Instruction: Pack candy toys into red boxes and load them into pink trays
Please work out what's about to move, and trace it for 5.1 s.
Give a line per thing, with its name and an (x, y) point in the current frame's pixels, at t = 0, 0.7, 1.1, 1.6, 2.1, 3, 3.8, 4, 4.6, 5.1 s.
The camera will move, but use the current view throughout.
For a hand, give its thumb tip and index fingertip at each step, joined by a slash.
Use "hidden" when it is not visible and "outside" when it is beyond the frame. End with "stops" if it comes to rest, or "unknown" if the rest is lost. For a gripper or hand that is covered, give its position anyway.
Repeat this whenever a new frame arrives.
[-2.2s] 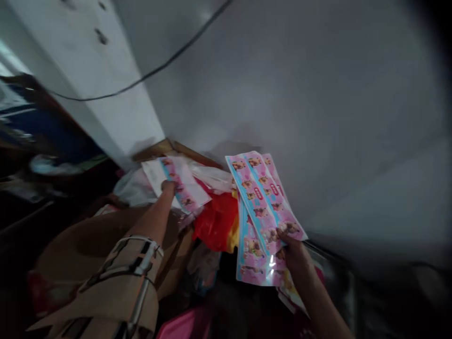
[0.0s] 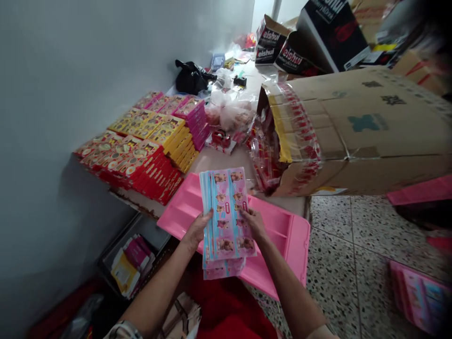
stack of pink sticker sheets: (225, 226) (224, 162) stops
sticker sheet with white backing: hidden (228, 165) (229, 198) (245, 220) (249, 212) hidden (231, 189) stops
pink and blue sticker strip: hidden hidden hidden hidden hidden (308, 246) (300, 241) (307, 257) (309, 258) (302, 256)
left hand: (216, 208)/(219, 210) (221, 160)/(220, 165) (215, 156)/(216, 155) (227, 191)/(226, 193) (229, 193)/(230, 195) unknown
right hand: (240, 208)/(238, 209) (236, 149)/(237, 156) (234, 179)/(236, 187) (251, 205)/(255, 202) (229, 191)/(228, 189) (338, 280)/(339, 281) (287, 266)/(283, 265) (297, 289)/(289, 286) (312, 296)/(311, 290) (307, 290)/(315, 297)

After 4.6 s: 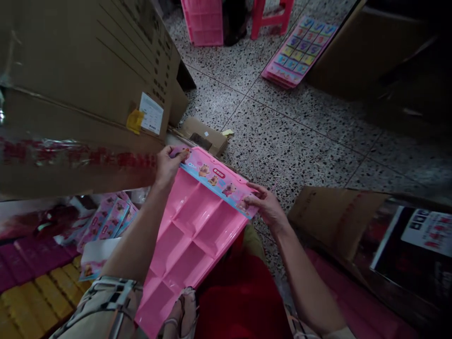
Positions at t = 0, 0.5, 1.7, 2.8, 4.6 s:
pink and blue sticker strip: (215, 180) (221, 177) (222, 177) (221, 180) (201, 197)
pink compartment tray: (191, 235) (191, 235) (191, 235) (191, 235) (172, 247)
left hand: (190, 154)/(183, 154) (198, 153)/(193, 155) unknown
right hand: (245, 198)/(248, 185) (248, 188)/(256, 180) (245, 187)/(256, 183) (238, 196)/(248, 178) (222, 223)/(234, 216)

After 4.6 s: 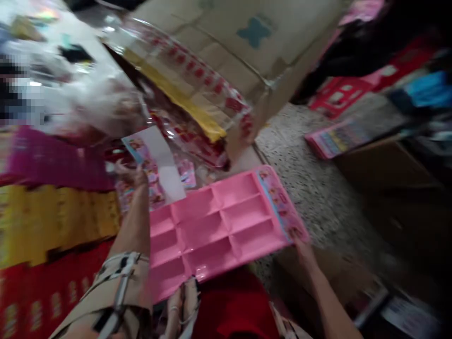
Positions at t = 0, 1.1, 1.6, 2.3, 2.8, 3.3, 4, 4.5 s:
sticker sheet with white backing: hidden hidden (171, 191) (156, 179) (141, 195) (116, 198) (162, 229) (172, 224)
pink and blue sticker strip: (280, 202) hidden hidden (127, 27) (123, 32) hidden hidden hidden
pink compartment tray: (215, 228) hidden hidden (54, 76) (71, 70) (71, 70) (71, 70) hidden
pink and blue sticker strip: hidden hidden hidden hidden hidden hidden (306, 234) (338, 285)
right hand: (292, 230)/(290, 230) (288, 239)/(299, 225) unknown

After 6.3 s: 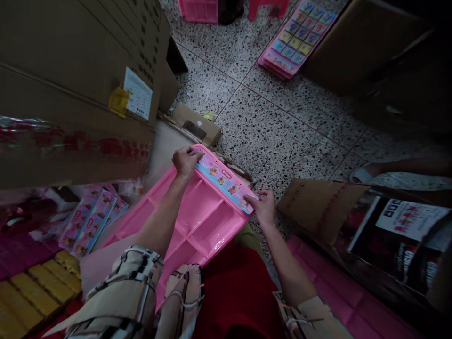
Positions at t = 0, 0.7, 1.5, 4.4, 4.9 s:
pink compartment tray: (185, 221) (185, 221) (180, 231) outside outside
pink and blue sticker strip: (222, 180) (223, 177) (218, 176) outside outside
right hand: (245, 194)/(259, 193) (251, 202)/(257, 200) (253, 205)/(258, 202) (161, 227)/(170, 217) (128, 239)/(129, 237)

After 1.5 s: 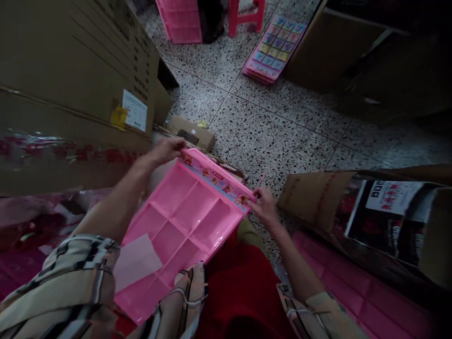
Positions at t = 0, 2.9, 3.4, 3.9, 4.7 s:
pink compartment tray: (182, 231) outside stops
pink and blue sticker strip: (215, 179) outside stops
sticker sheet with white backing: hidden hidden (84, 236) (73, 246) (55, 252)
right hand: (246, 198)/(251, 195) (164, 227)/(172, 219) (133, 243)/(134, 241) (127, 242)/(130, 240) (34, 272)/(39, 269)

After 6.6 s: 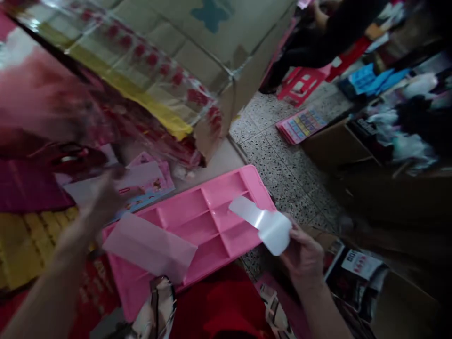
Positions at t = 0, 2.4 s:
pink and blue sticker strip: (263, 223) (264, 197)
right hand: (289, 229)/(282, 218) (282, 217)/(277, 223)

